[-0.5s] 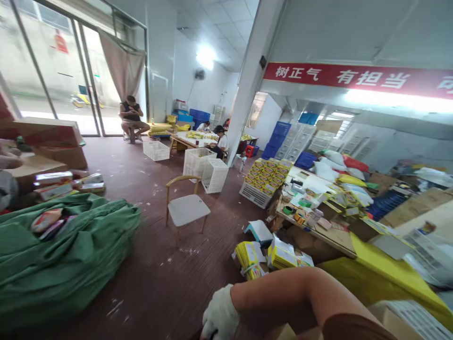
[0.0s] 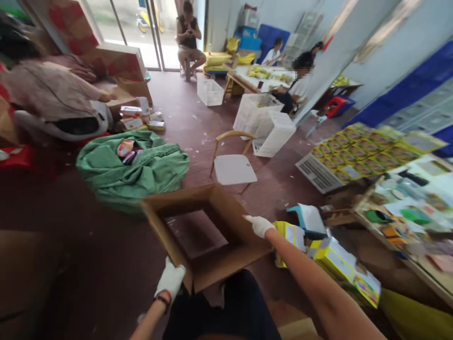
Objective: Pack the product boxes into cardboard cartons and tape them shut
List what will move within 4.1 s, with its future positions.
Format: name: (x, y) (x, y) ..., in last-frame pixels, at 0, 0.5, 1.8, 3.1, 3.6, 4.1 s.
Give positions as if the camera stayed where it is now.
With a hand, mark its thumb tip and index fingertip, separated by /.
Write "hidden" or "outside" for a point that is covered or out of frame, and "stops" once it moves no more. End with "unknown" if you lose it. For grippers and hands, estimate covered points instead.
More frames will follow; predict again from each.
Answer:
brown cardboard carton: (205, 236) (229, 209) (227, 210) (226, 219) (234, 214) (235, 212)
left hand: (178, 263)/(174, 255) (201, 228)/(195, 215) (216, 217)/(217, 209) (224, 197)/(219, 186) (226, 200)/(215, 190) (239, 215)/(231, 200)

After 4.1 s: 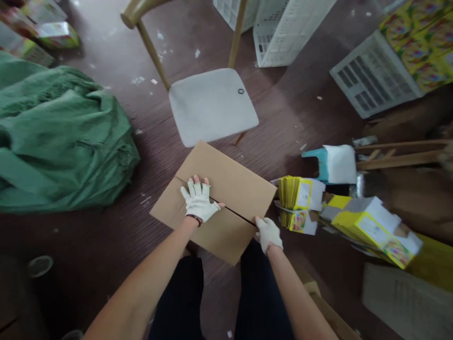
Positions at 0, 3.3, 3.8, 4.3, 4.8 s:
yellow tape dispenser: hidden (286, 133) (290, 158) (279, 182) (261, 227)
brown cardboard carton: (213, 201) (231, 194) (230, 196) (224, 191) (188, 192)
left hand: (220, 204)/(204, 181) (240, 199)/(223, 183) (247, 196)/(232, 182) (245, 195)/(234, 180) (216, 202)/(223, 213)

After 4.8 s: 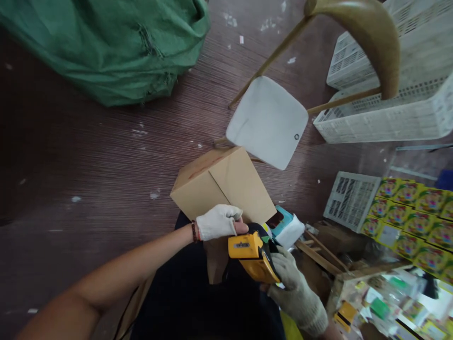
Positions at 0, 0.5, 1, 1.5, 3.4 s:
yellow tape dispenser: (255, 258) (245, 251) (244, 261) (238, 262) (227, 202)
brown cardboard carton: (223, 189) (219, 185) (214, 182) (217, 187) (227, 196)
left hand: (250, 224)/(237, 228) (229, 207)/(222, 214) (232, 209)/(221, 215) (229, 193)/(216, 212) (214, 158)/(205, 158)
right hand: (263, 279)/(261, 266) (258, 276)/(256, 268) (253, 302)/(255, 283) (249, 289)/(252, 279) (230, 214)/(237, 217)

